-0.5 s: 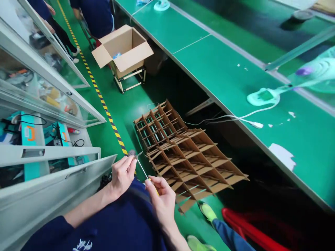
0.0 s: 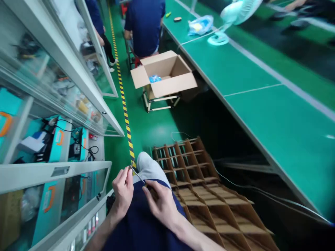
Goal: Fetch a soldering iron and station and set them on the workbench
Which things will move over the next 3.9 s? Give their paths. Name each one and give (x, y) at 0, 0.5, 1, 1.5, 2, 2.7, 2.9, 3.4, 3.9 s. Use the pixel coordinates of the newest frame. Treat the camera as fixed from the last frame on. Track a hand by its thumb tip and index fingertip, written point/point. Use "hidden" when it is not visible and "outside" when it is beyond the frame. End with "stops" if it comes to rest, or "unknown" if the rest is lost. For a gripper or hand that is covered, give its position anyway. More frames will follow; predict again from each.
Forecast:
yellow-handled screwdriver: (144, 183) (150, 107) (150, 85) (106, 53) (137, 71) (149, 84) (151, 89) (158, 95) (156, 92)
green soldering iron with bundled cord: (127, 178) (133, 111) (136, 85) (123, 85) (147, 79) (163, 95) (166, 98) (172, 96) (165, 89)
left hand: (129, 170)/(131, 167) (134, 105)/(137, 111) (135, 80)/(140, 86) (118, 81)/(123, 87) (136, 80)/(136, 86) (152, 97)/(150, 101) (154, 98)/(153, 104) (160, 99)/(165, 102) (157, 88)/(160, 97)
right hand: (144, 186)/(141, 183) (150, 105)/(150, 110) (152, 83)/(150, 87) (106, 51)/(104, 57) (137, 71)/(133, 70) (148, 85)/(147, 82) (150, 87)/(151, 88) (158, 92)/(159, 93) (157, 89)/(158, 91)

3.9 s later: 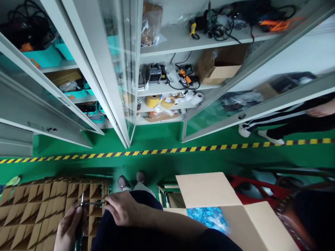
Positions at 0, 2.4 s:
green soldering iron with bundled cord: (80, 222) (58, 215)
left hand: (84, 205)/(84, 205) (55, 200)/(66, 206)

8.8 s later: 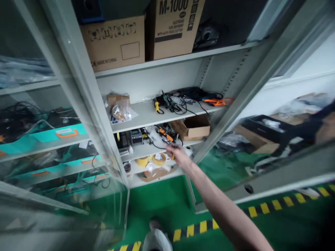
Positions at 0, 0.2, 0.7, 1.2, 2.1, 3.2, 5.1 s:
green soldering iron with bundled cord: hidden hidden hidden hidden (173, 145) (173, 152) (202, 146)
green soldering iron with coiled black cord: (167, 101) (166, 102) (164, 105) (162, 108) (176, 115) (172, 109) (180, 200)

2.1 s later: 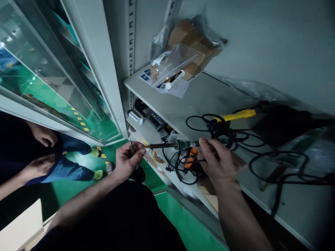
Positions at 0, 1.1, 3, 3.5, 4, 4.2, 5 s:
yellow-handled screwdriver: hidden (206, 143) hidden hidden hidden hidden (125, 175)
green soldering iron with bundled cord: (133, 157) (130, 161) (162, 214) (202, 246) (142, 196) (126, 191) (105, 177)
green soldering iron with coiled black cord: (191, 144) (217, 130) (7, 161) stops
left hand: (146, 148)/(142, 148) (145, 152)/(142, 154) (235, 134)/(234, 147) (236, 147)/(248, 146) (147, 195)/(150, 195) (132, 195)/(137, 188) (112, 170)/(113, 167)
right hand: (199, 145)/(193, 139) (221, 142)/(212, 129) (263, 211)/(258, 197) (276, 219)/(270, 199) (150, 200)/(149, 188) (131, 198)/(130, 194) (130, 184)/(124, 174)

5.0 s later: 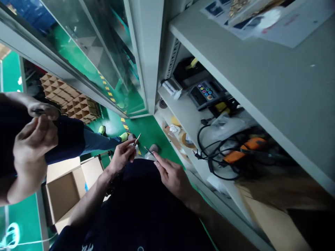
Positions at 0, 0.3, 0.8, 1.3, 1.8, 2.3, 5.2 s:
yellow-handled screwdriver: (151, 153) (151, 149) (158, 151) (139, 159) (137, 159) hidden hidden
green soldering iron with bundled cord: (129, 149) (134, 150) (141, 147) (128, 157) (126, 157) (125, 155) (105, 152)
left hand: (137, 144)/(138, 141) (143, 145)/(144, 142) (145, 147)/(145, 141) (134, 159)/(130, 149) (131, 159)/(130, 151) (129, 156)/(130, 150) (109, 152)/(110, 149)
right hand: (156, 163)/(150, 151) (155, 156)/(150, 147) (163, 157)/(155, 146) (144, 169)/(139, 155) (141, 167)/(137, 158) (137, 162)/(134, 156) unknown

